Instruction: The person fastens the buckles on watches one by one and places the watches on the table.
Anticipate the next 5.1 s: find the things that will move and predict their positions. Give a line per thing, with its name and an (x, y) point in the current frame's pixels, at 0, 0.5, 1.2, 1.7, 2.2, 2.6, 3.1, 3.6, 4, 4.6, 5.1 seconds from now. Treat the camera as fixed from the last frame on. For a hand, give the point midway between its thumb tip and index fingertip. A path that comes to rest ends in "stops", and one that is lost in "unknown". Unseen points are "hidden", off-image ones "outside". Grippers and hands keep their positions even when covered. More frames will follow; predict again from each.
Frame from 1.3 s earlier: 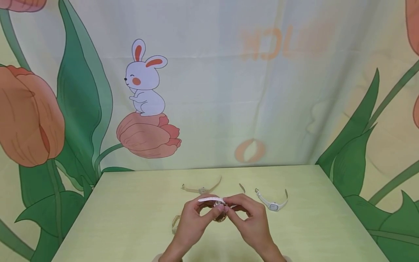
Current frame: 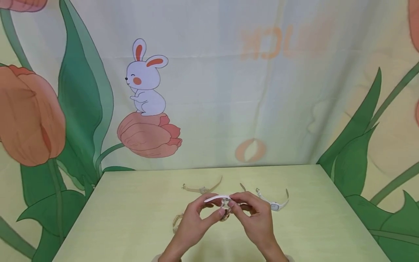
white-strap watch with rose-gold case: (224, 208) (218, 206) stops

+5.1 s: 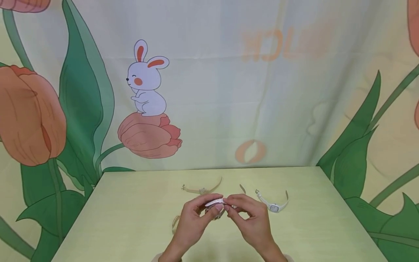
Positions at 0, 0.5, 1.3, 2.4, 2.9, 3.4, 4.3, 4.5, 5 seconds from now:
white-strap watch with rose-gold case: (215, 207) (221, 203) (217, 207) (217, 208) (218, 207) (217, 210) (217, 209) (216, 208) (209, 202)
left hand: (216, 194) (212, 195) (211, 196) (212, 197) (210, 196) (211, 196) (208, 195) (207, 194) (202, 189)
right hand: (219, 196) (225, 192) (217, 198) (218, 198) (219, 198) (217, 198) (217, 196) (217, 194) (210, 188)

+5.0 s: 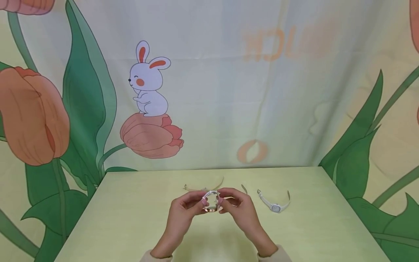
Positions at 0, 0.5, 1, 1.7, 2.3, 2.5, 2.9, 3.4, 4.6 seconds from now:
white-strap watch with rose-gold case: (211, 202) (206, 203) (205, 209) (208, 215) (208, 218) (208, 217) (206, 220) stops
left hand: (203, 189) (199, 192) (197, 198) (200, 206) (198, 206) (197, 205) (198, 201) (209, 195) (219, 196)
right hand: (212, 188) (207, 191) (205, 197) (208, 205) (208, 205) (208, 205) (212, 203) (227, 196) (238, 192)

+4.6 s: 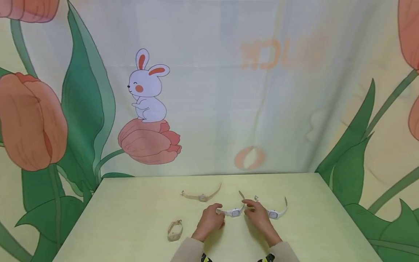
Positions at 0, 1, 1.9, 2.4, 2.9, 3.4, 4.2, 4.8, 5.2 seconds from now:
white watch with silver face: (235, 213) (239, 222) (239, 223) (232, 219) (227, 220) (222, 218) (219, 221) (218, 222) (215, 224)
left hand: (217, 201) (220, 209) (220, 201) (216, 192) (211, 192) (207, 190) (208, 192) (205, 193) (207, 197)
right hand: (235, 198) (238, 202) (236, 201) (231, 194) (228, 190) (225, 189) (222, 192) (218, 197) (213, 199)

